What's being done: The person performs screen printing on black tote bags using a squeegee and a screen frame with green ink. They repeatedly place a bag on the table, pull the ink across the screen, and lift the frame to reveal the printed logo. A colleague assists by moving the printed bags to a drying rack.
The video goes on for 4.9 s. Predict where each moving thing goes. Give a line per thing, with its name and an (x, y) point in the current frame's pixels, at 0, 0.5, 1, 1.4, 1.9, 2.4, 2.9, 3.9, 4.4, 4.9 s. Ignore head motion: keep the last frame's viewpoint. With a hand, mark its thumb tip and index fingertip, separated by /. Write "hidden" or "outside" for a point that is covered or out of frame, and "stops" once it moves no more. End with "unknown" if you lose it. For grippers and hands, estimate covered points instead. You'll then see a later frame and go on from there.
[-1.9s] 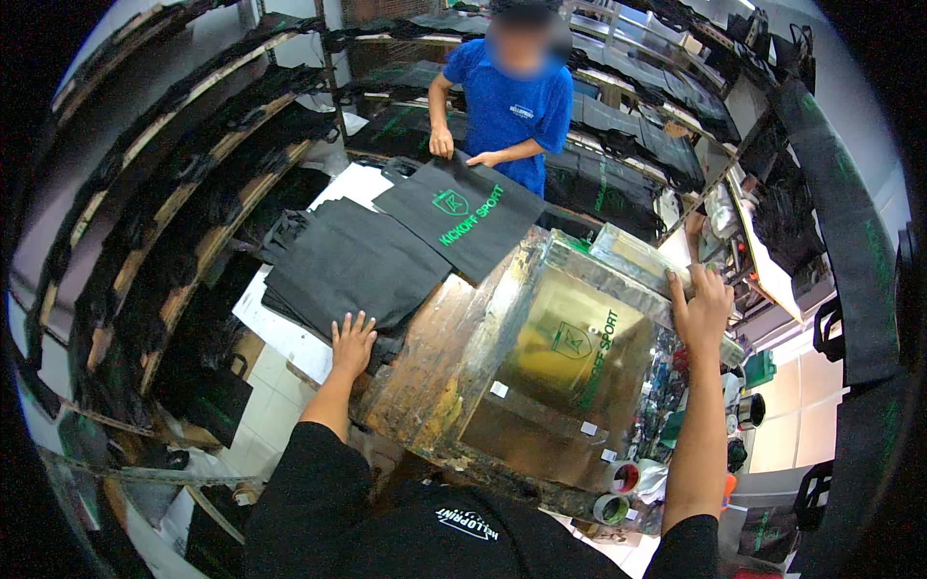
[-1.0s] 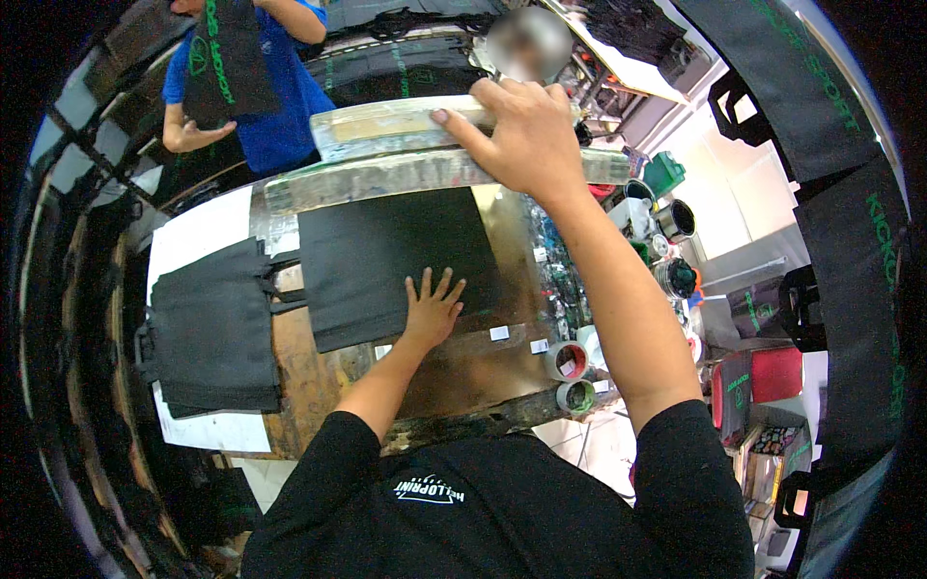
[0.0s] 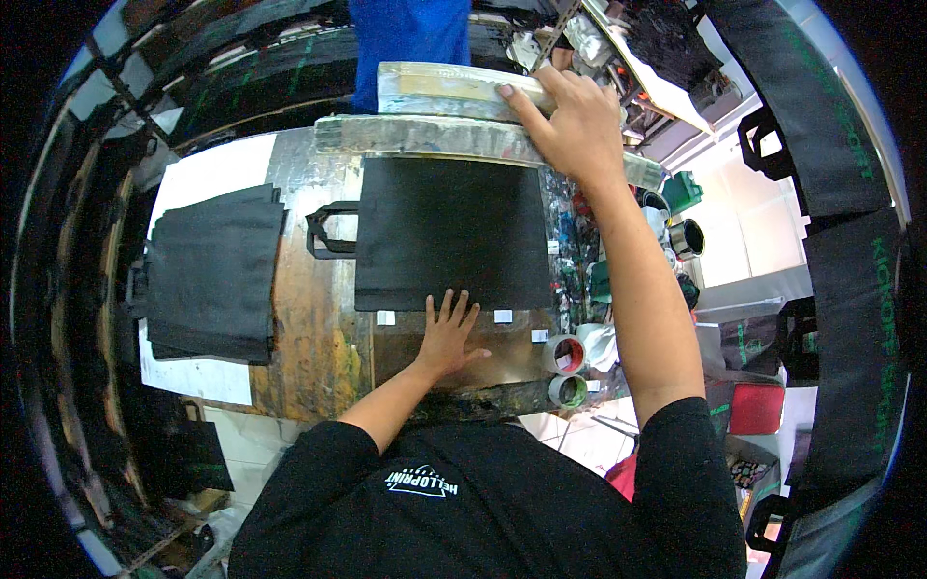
wooden screen printing frame: (471, 142) (468, 148) (457, 225) stops
wooden squeegee: (471, 93) (461, 109) (446, 256) (443, 279) (435, 160) (437, 143) (447, 154) (449, 266) (451, 307) (443, 318)
left hand: (487, 351)/(475, 305) (411, 263)/(411, 234) (340, 309)/(376, 310) (348, 316)/(380, 319) (345, 325)/(363, 345) (374, 290)/(372, 328) (431, 159)/(401, 145) (434, 279)/(403, 265) (435, 319)/(404, 304) (412, 338)/(379, 297)
right hand: (504, 96)/(541, 95) (501, 119)/(533, 107) (492, 278)/(490, 240) (489, 284)/(479, 265) (469, 176)/(468, 148) (471, 148)/(465, 133) (482, 170)/(481, 152) (495, 281)/(493, 261) (496, 312)/(495, 295) (494, 331)/(489, 303)

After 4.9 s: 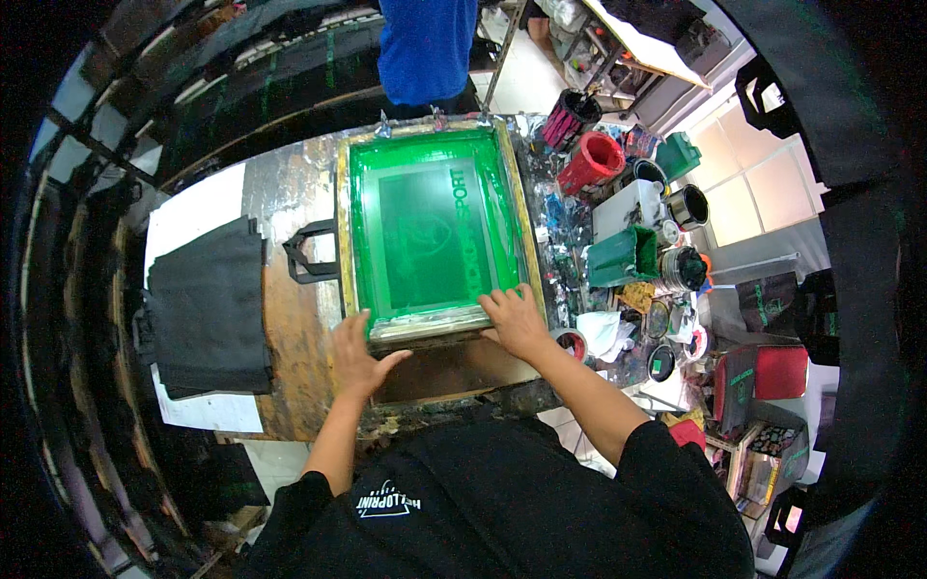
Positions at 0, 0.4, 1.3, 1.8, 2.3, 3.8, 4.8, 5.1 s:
wooden screen printing frame: (437, 234) (438, 239) (430, 174) (419, 157) (440, 142) (417, 154) (428, 143) (422, 148)
wooden squeegee: (435, 326) (435, 329) (388, 127) (384, 94) (392, 103) (386, 120) (389, 89) (400, 107)
black tote bag: hidden hidden (428, 265) (425, 244) (282, 257) outside stops
left hand: (405, 352)/(365, 315) (372, 363)/(344, 327) (358, 285)/(313, 272) (360, 301)/(343, 299) (233, 265)/(231, 272) (263, 364)/(234, 355) (241, 357)/(234, 354) (271, 301)/(266, 307)
right hand: (489, 332)/(480, 305) (485, 338)/(477, 317) (430, 115)/(484, 100) (427, 81)/(486, 73) (447, 87)/(496, 81) (418, 109)/(473, 96) (425, 80)/(481, 77) (421, 97)/(473, 87)

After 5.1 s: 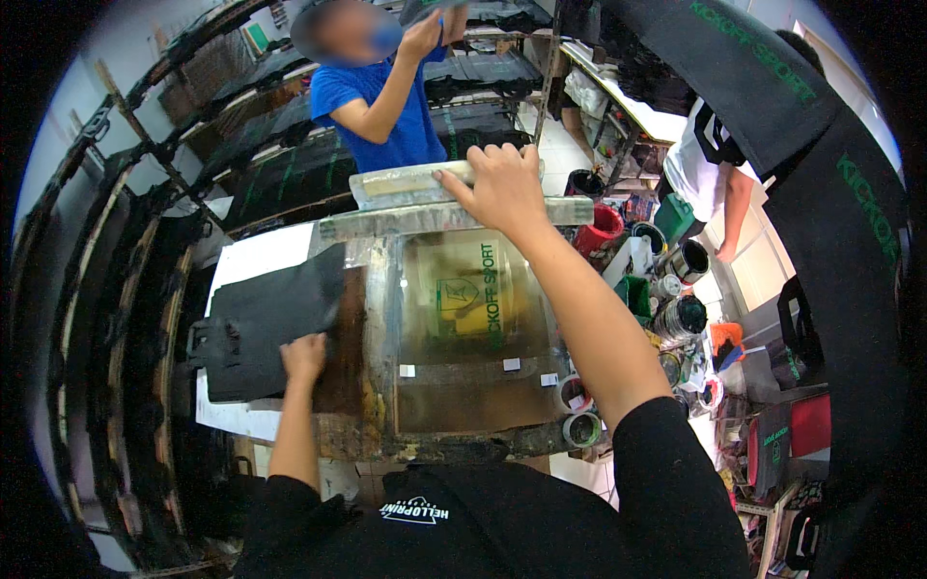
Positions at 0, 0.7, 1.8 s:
wooden screen printing frame: (449, 220) (448, 208) (450, 282)
wooden squeegee: (427, 185) (425, 172) (442, 307)
black tote bag: (272, 324) (461, 296) (357, 298)
left hand: (320, 337)/(315, 344) (496, 390)/(487, 342) (332, 342)/(380, 332)
right hand: (440, 178)/(476, 171) (438, 161)/(482, 159) (482, 318)/(487, 286)

